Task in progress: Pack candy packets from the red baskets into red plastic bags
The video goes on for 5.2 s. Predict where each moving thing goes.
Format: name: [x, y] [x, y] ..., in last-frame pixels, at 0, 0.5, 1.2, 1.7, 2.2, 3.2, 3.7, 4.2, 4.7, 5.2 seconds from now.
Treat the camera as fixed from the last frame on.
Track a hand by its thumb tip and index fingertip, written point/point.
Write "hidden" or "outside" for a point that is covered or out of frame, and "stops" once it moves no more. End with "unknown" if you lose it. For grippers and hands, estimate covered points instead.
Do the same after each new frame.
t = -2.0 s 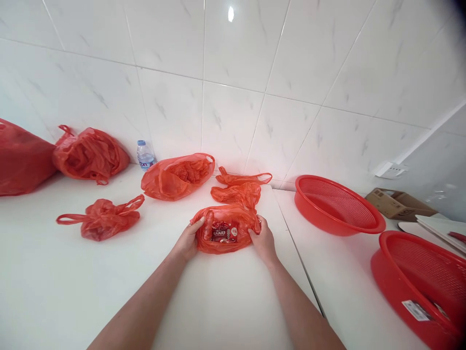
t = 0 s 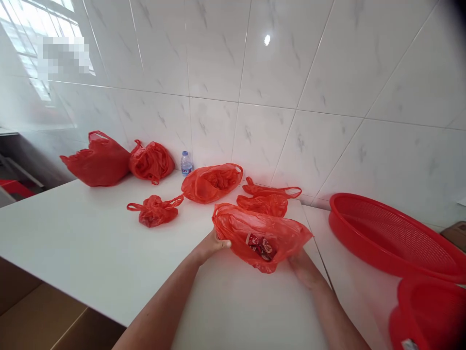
red plastic bag: [260, 238] [256, 236] [257, 245] [259, 246] [257, 253] [259, 256] [260, 256] [258, 264] [259, 260] [258, 260]
left hand: [233, 242]/[237, 221] [241, 224]/[240, 215] [238, 222]/[248, 222] [241, 221]/[245, 221] [244, 225]/[244, 226] [259, 240]/[263, 231] [255, 233]/[256, 232] [264, 246]/[265, 240] [261, 233]/[269, 239] [256, 232]/[258, 236]
right hand: [283, 248]/[278, 229] [277, 235]/[274, 233] [276, 242]/[270, 233] [293, 232]/[292, 235] [277, 237]/[274, 239] [282, 232]/[281, 240] [278, 236]/[270, 228] [267, 238]/[266, 250] [274, 234]/[268, 245] [264, 243]/[262, 233]

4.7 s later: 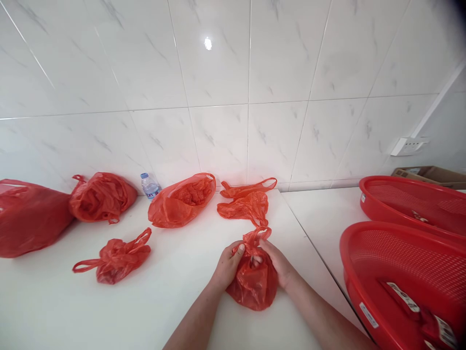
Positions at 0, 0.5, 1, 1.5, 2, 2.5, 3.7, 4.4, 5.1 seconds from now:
red plastic bag: [253, 276] [252, 275] [252, 273] [252, 272] [252, 271] [253, 273] [254, 270] [245, 251] [246, 256]
left hand: [247, 245]/[257, 247] [243, 244]/[246, 246] [247, 250]/[240, 249] [242, 252]/[239, 252] [243, 254]/[241, 254] [242, 253]/[240, 253] [242, 256]/[243, 255] [214, 236]/[215, 238] [247, 259]/[250, 244]
right hand: [261, 239]/[258, 253] [253, 254]/[249, 241] [259, 248]/[253, 248] [258, 249]/[256, 251] [259, 248]/[254, 247] [257, 250]/[253, 246] [259, 249]/[254, 243] [276, 231]/[280, 231] [256, 249]/[249, 245]

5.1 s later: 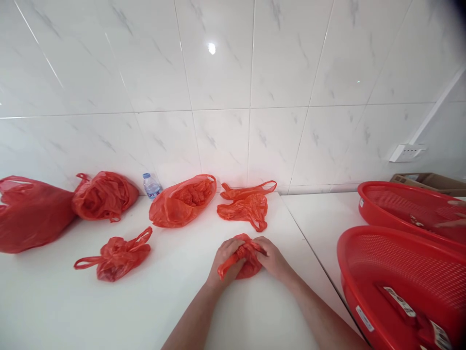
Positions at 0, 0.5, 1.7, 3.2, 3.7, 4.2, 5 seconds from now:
red plastic bag: [244, 257] [150, 251] [141, 259] stops
red plastic bag: [245, 210] [245, 210] [228, 238] [242, 248] [242, 250] [249, 255] [257, 256]
left hand: [245, 260]/[248, 245] [183, 238]/[165, 230] [232, 250]/[232, 228] [199, 237]/[200, 235] [241, 253]/[250, 248] [242, 268]/[236, 233] [247, 265]/[250, 269]
right hand: [254, 250]/[248, 246] [259, 243]/[257, 235] [246, 256]/[247, 263] [258, 245]/[261, 245] [255, 260]/[250, 251] [257, 242]/[258, 241] [263, 242]/[265, 240]

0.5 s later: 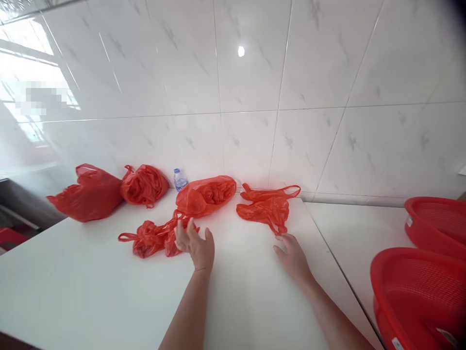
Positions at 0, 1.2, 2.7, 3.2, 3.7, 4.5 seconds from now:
red plastic bag: [265, 212] [246, 236] [259, 247] [260, 250] [266, 256] [274, 259]
left hand: [205, 229]/[191, 219] [249, 248]/[251, 227] [219, 231]/[220, 229] [259, 253]/[268, 249] [257, 268]/[254, 233] [264, 265]/[267, 270]
right hand: [278, 247]/[275, 239] [263, 257]/[263, 264] [276, 248]/[280, 249] [272, 263]/[267, 253] [276, 245]/[277, 244] [282, 246]/[284, 245]

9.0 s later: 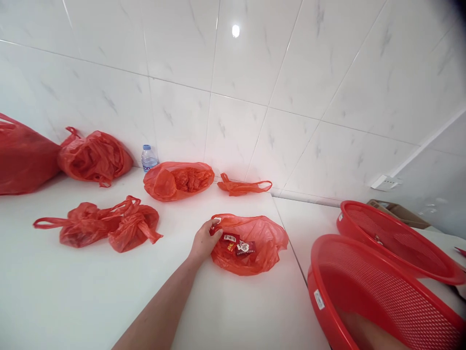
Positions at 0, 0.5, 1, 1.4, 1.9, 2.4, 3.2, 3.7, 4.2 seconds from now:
red plastic bag: [249, 244] [249, 243] [245, 242] [246, 243] [244, 245] [244, 243] [256, 244] [241, 238] [244, 243]
handful of red candy packets: [238, 245] [238, 245] [238, 245] [238, 245] [238, 245] [238, 245] [246, 257] [241, 260] [243, 261]
red candy packet: hidden hidden [352, 276] [299, 254] [254, 236] [254, 236] hidden hidden hidden
left hand: [221, 230]/[220, 222] [222, 230]/[220, 221] [222, 229]/[220, 221] [222, 230]/[220, 221] [221, 230]/[220, 221] [221, 221]/[220, 213] [224, 183]/[225, 167] [222, 238]/[218, 209] [224, 218]/[227, 219]

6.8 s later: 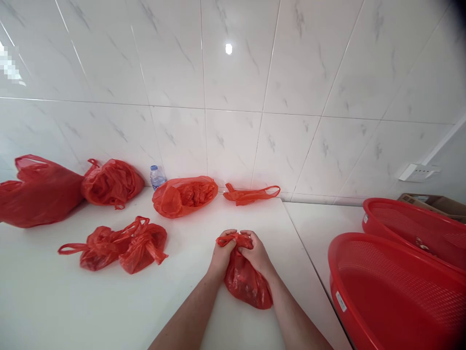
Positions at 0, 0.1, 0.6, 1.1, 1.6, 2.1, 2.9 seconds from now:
red plastic bag: [245, 274] [245, 274] [246, 276] [246, 272] [247, 256] [248, 258] [159, 228]
left hand: [237, 240]/[236, 232] [236, 242]/[237, 235] [242, 245]/[239, 241] [233, 237]/[230, 239] [215, 232]/[215, 236] [233, 241]/[228, 225] [149, 235]/[137, 223]
right hand: [240, 248]/[240, 233] [242, 247]/[241, 235] [250, 244]/[246, 237] [255, 236]/[254, 233] [276, 235]/[273, 231] [265, 233]/[262, 235] [254, 239]/[251, 239]

